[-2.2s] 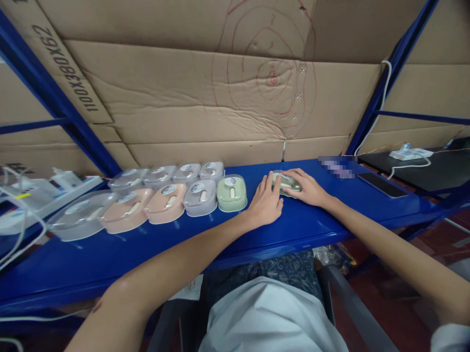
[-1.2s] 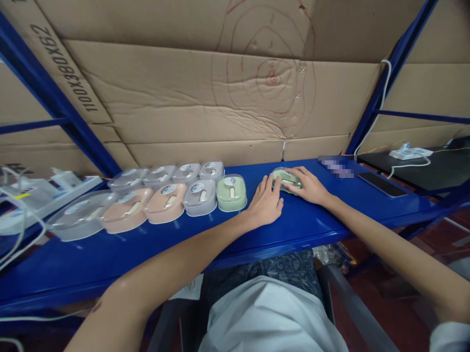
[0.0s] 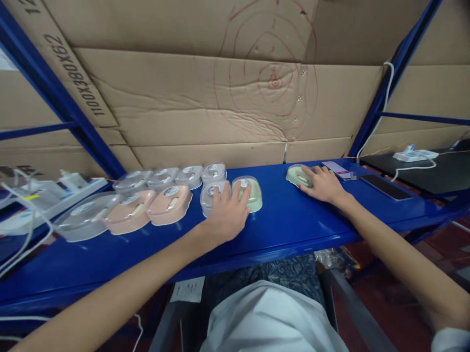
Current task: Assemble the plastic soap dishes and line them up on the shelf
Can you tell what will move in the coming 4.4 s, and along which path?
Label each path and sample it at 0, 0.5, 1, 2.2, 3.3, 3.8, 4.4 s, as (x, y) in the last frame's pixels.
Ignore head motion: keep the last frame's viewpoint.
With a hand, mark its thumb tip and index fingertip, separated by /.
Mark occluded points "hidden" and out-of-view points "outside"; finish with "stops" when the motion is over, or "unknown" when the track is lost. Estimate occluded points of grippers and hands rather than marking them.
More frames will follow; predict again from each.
green soap dish with clear lid: (300, 176) (308, 166) (315, 164) stops
green soap dish with clear lid: (248, 194) (287, 173) (299, 167) stops
grey soap dish with clear lid: (214, 198) (261, 176) (275, 168) (276, 166) stops
pink soap dish with clear lid: (170, 204) (170, 204) (170, 204) (170, 204) (174, 204) (241, 201) (262, 172)
pink soap dish with clear lid: (131, 211) (131, 211) (131, 211) (131, 211) (142, 208) (208, 203) (237, 175)
left hand: (245, 208)/(249, 187) (290, 186)/(288, 168) (302, 176)/(300, 161) (299, 177)/(289, 161) (161, 223)/(162, 194) (238, 220)/(234, 193) (257, 183)/(256, 167)
right hand: (298, 184)/(302, 168) (304, 174)/(314, 162) (308, 172)/(317, 159) (312, 172)/(318, 158) (307, 174)/(312, 157) stops

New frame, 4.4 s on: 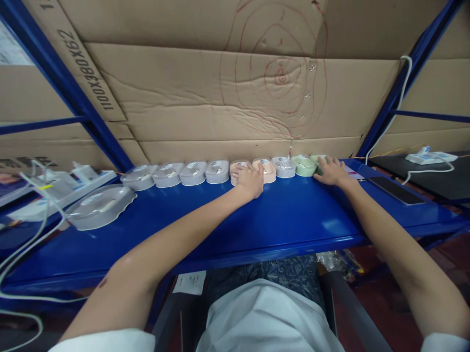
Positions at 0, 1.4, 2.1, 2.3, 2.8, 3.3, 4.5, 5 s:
grey slotted soap dish body: (217, 171) (217, 171) (218, 174) (217, 180) (247, 199) stops
clear soap dish lid with sticker: (217, 167) (217, 167) (218, 170) (216, 176) (247, 195) (250, 193) (278, 178) (276, 183)
left hand: (260, 181)/(260, 165) (137, 211)/(137, 184) (226, 188)/(224, 171) (225, 195)/(223, 179) (245, 212)/(246, 203) (244, 217)/(248, 187) (241, 217)/(244, 191) (240, 220)/(245, 188)
right hand: (312, 174)/(317, 159) (315, 174)/(319, 156) (305, 175)/(302, 156) (300, 176)/(295, 156) (250, 215)/(239, 177) (251, 214)/(243, 183) (277, 189)/(273, 175) (279, 197)/(269, 179)

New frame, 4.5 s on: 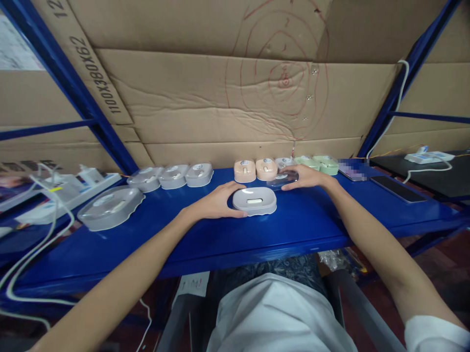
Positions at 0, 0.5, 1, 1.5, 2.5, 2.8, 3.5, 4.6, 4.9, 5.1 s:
grey slotted soap dish body: (254, 200) (254, 200) (254, 200) (253, 200) (252, 198) (252, 197) (259, 179) (248, 215) stops
left hand: (248, 216)/(250, 191) (247, 219)/(250, 188) (249, 218)/(251, 187) (250, 218)/(254, 187) (249, 216)/(251, 183) (249, 216)/(252, 181) (242, 206)/(240, 176) (237, 201)/(235, 180) stops
right hand: (282, 189)/(277, 176) (283, 196)/(274, 179) (277, 188)/(270, 175) (255, 215)/(245, 191) (253, 212)/(246, 191) (254, 214)/(247, 192) (262, 184)/(260, 175) (252, 231)/(240, 205) (253, 231)/(239, 201) (253, 231)/(239, 200)

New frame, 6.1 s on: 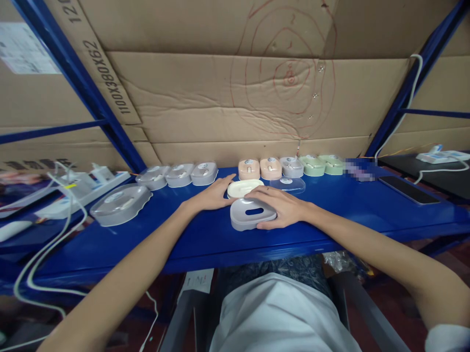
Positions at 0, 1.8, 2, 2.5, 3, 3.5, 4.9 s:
grey slotted soap dish body: (253, 213) (256, 188) (258, 184) (254, 192) stops
cream soap dish tray: (244, 189) (235, 193) (247, 197) hidden hidden hidden hidden
left hand: (241, 199)/(240, 177) (243, 204)/(242, 176) (244, 207)/(244, 175) (246, 210)/(248, 175) (247, 211)/(248, 177) (247, 212)/(248, 177) (247, 212)/(249, 184)
right hand: (257, 230)/(243, 199) (257, 203)/(255, 176) (258, 198)/(258, 174) (256, 207)/(252, 178) (254, 209)/(250, 179) (253, 209)/(248, 182) (261, 194)/(256, 173)

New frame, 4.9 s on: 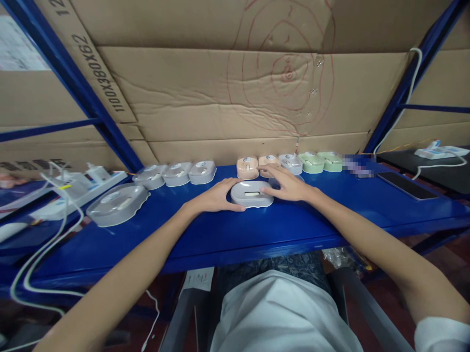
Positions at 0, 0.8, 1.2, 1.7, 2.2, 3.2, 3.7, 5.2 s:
grey slotted soap dish body: (252, 194) (252, 194) (255, 193) (260, 196) (259, 197) (260, 197) (256, 192) (244, 181)
clear soap dish lid with sticker: (289, 181) (284, 179) (279, 166) (259, 186) (259, 189) (261, 189) (255, 181) (242, 173)
left hand: (246, 210)/(248, 182) (245, 208)/(246, 185) (252, 208)/(250, 182) (255, 209)/(252, 181) (255, 210)/(252, 184) (257, 210)/(255, 174) (251, 209)/(258, 181) (242, 206)/(243, 178)
right hand: (260, 192)/(254, 171) (282, 194)/(275, 178) (273, 175)/(269, 164) (256, 200)/(250, 180) (255, 203)/(248, 183) (258, 185)/(253, 179) (261, 174)/(254, 178) (261, 186)/(258, 172)

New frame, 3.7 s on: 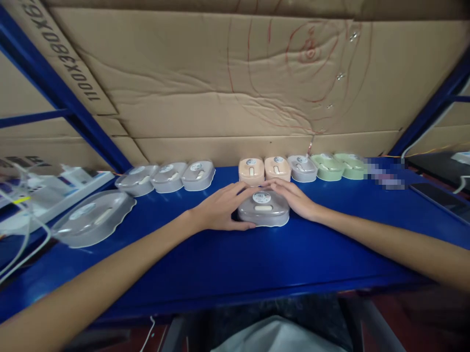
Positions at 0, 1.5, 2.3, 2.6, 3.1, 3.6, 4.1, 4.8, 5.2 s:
grey slotted soap dish body: (263, 210) (247, 193) (230, 199) (158, 213) (135, 211) (130, 208) (121, 206) stops
clear soap dish lid with sticker: (263, 203) (247, 189) (230, 195) (159, 208) (134, 207) (129, 203) (120, 201) stops
grey soap dish with clear lid: (198, 176) (198, 176) (198, 176) (198, 176) (198, 176) (198, 176) (198, 176) (200, 174) (215, 186)
left hand: (255, 227)/(264, 191) (245, 222)/(246, 185) (234, 222)/(227, 192) (175, 228)/(156, 207) (146, 220)/(119, 203) (142, 216)/(119, 201) (134, 213)/(113, 189) (214, 182)/(204, 165) (224, 188)/(220, 183)
right hand: (269, 185)/(259, 188) (268, 198)/(264, 180) (270, 208)/(263, 183) (268, 210)/(260, 186) stops

